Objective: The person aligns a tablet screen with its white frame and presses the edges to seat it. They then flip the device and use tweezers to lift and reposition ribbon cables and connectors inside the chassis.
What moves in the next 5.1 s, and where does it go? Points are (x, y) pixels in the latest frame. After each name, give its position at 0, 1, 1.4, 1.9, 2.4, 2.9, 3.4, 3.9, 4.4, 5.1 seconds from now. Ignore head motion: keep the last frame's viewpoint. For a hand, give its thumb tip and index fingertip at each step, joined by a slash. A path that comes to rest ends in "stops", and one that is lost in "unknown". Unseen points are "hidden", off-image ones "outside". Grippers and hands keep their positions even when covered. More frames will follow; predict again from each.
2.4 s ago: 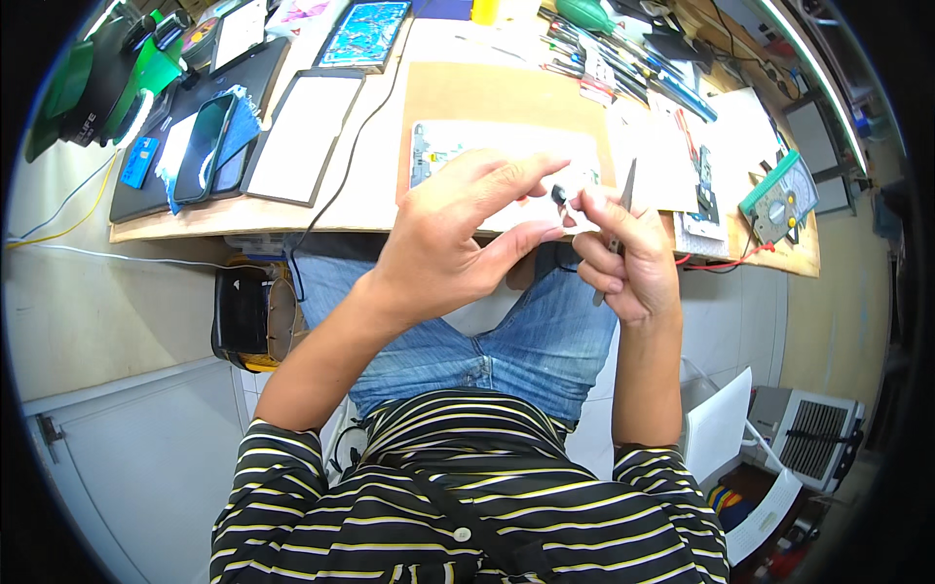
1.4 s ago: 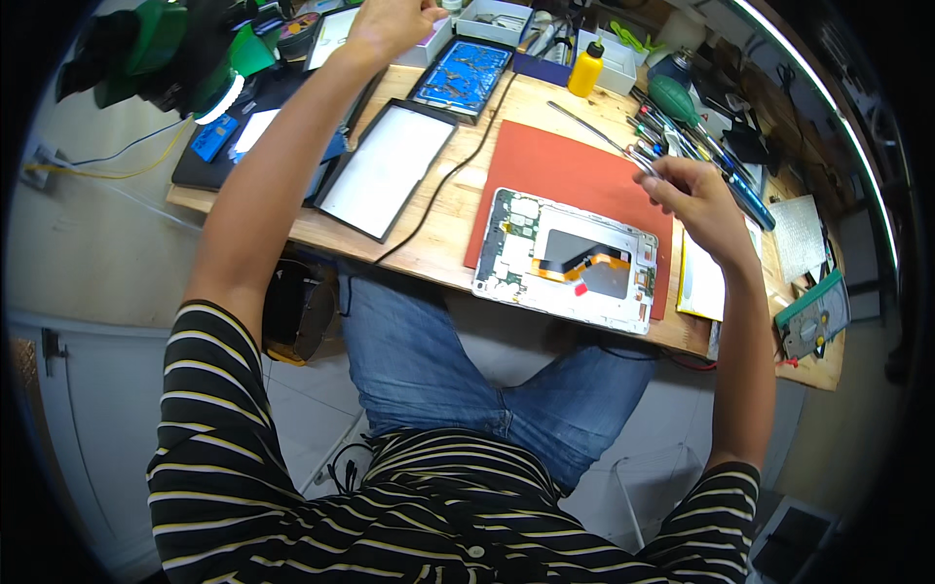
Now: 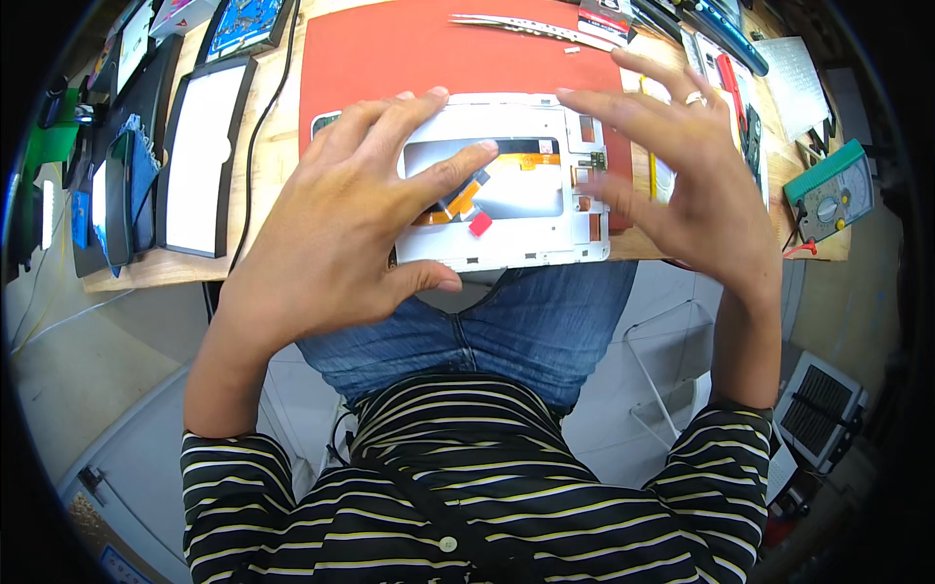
left hand: (446, 290)/(493, 153) (450, 278)/(480, 138) (464, 293)/(466, 129) (464, 299)/(456, 146) (467, 299)/(467, 155) (466, 300)/(467, 152) (456, 275)/(462, 130) (451, 258)/(460, 83) (450, 240)/(458, 99) (455, 259)/(489, 145)
right hand: (597, 177)/(578, 101) (617, 171)/(639, 82) (571, 254)/(565, 65) (552, 291)/(528, 121) (537, 283)/(541, 162) (552, 311)/(529, 219) (551, 280)/(525, 213) (566, 221)/(578, 78) (530, 284)/(524, 210) (514, 286)/(485, 211)

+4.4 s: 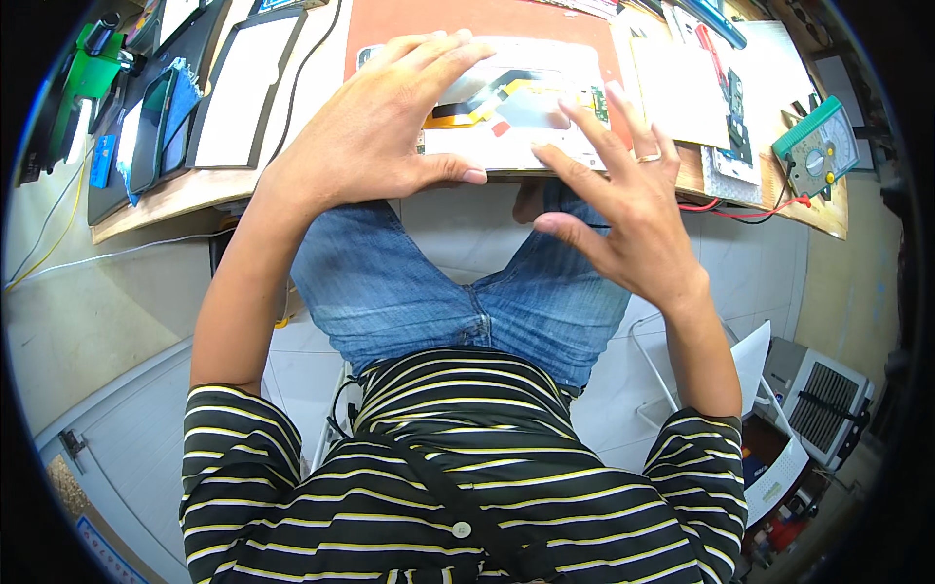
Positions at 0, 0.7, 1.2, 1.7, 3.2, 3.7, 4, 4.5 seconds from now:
metal tweezers: (563, 10) (563, 10) (563, 10) (563, 10) (632, 174) (625, 177) (631, 185) (636, 179)
left hand: (474, 175)/(486, 51) (479, 187)/(512, 83) (438, 184)/(490, 158) (449, 183)/(493, 154) (462, 182)/(497, 50) (452, 178)/(499, 52) stops
right hand: (549, 220)/(542, 145) (534, 218)/(508, 144) (575, 216)/(584, 166) (576, 204)/(574, 150) (618, 173)/(620, 159) (606, 176)/(613, 157) (610, 185)/(618, 162) (611, 171)/(617, 162)

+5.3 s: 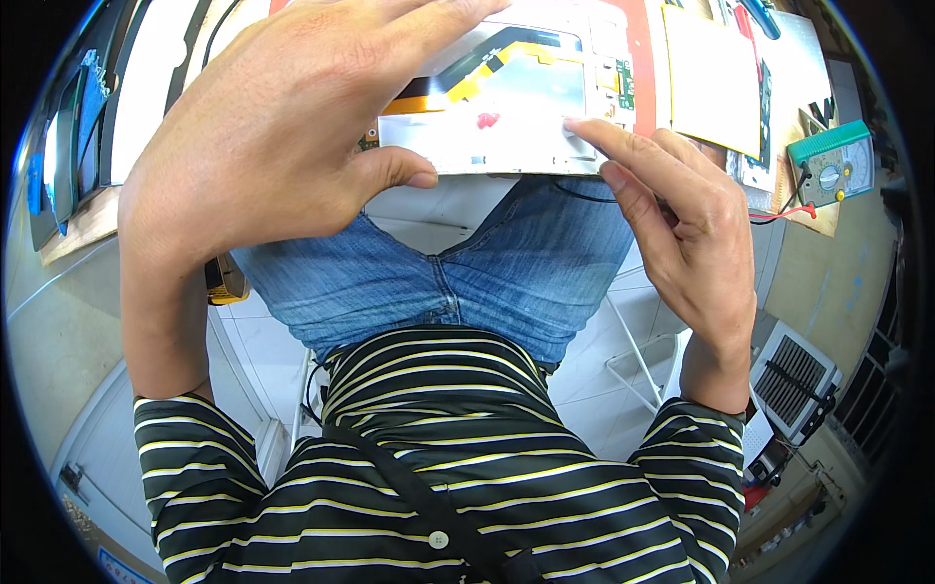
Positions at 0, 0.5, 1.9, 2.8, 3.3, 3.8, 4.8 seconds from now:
metal tweezers: (657, 197) (636, 166) (643, 179) (633, 166) (651, 173) (645, 151) (667, 144)
white stretchy adhesive strip: hidden hidden hidden hidden hidden (568, 137) (598, 141)
left hand: (410, 165)/outside (407, 168)/outside (401, 161)/(490, 4) (432, 163)/outside (417, 164)/outside (407, 160)/outside (420, 162)/outside
right hand: (613, 174)/(587, 124) (594, 157)/(581, 124) (631, 174)/(603, 134) (610, 154)/(595, 114) (611, 168)/(588, 130) (584, 144)/(582, 129) (612, 125)/(617, 122)

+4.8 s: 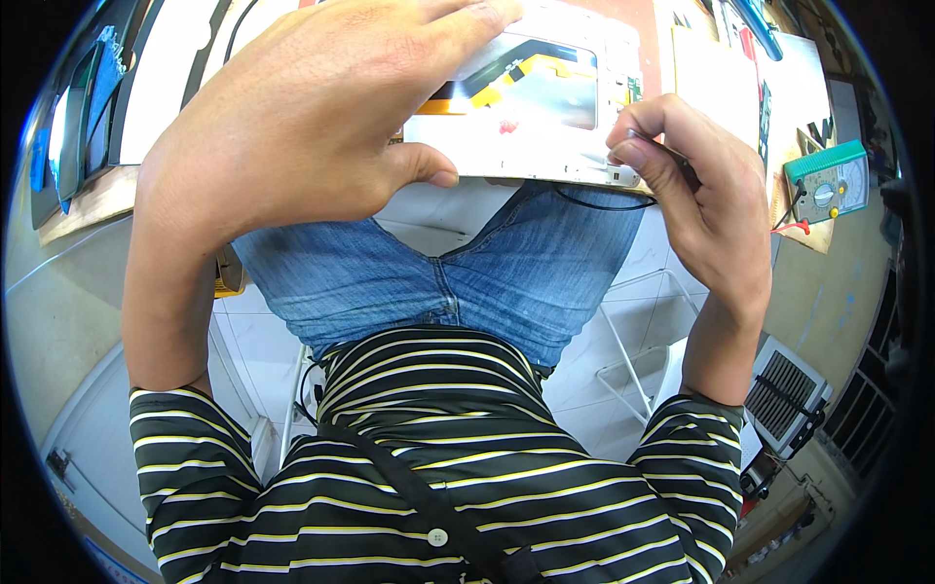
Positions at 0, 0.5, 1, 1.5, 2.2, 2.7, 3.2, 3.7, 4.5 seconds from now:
metal tweezers: (672, 158) (736, 190) (792, 234) (809, 258) (697, 264) (635, 197) outside outside outside
white stretchy adhesive strip: (606, 152) (657, 159) (702, 175) (745, 222) (712, 186) (600, 86) hidden hidden hidden
left hand: (436, 162)/outside (439, 156)/(518, 8) (432, 153)/(510, 21) (433, 146)/(522, 8) (585, 177)/(642, 74) (562, 151)/(579, 129) outside unknown
right hand: (620, 138)/(625, 134) (700, 164)/(709, 159) (773, 201)/(777, 199) (804, 239)/(804, 238) (747, 204)/(689, 143) (682, 171)/(568, 43) outside outside (692, 34)/(688, 51)

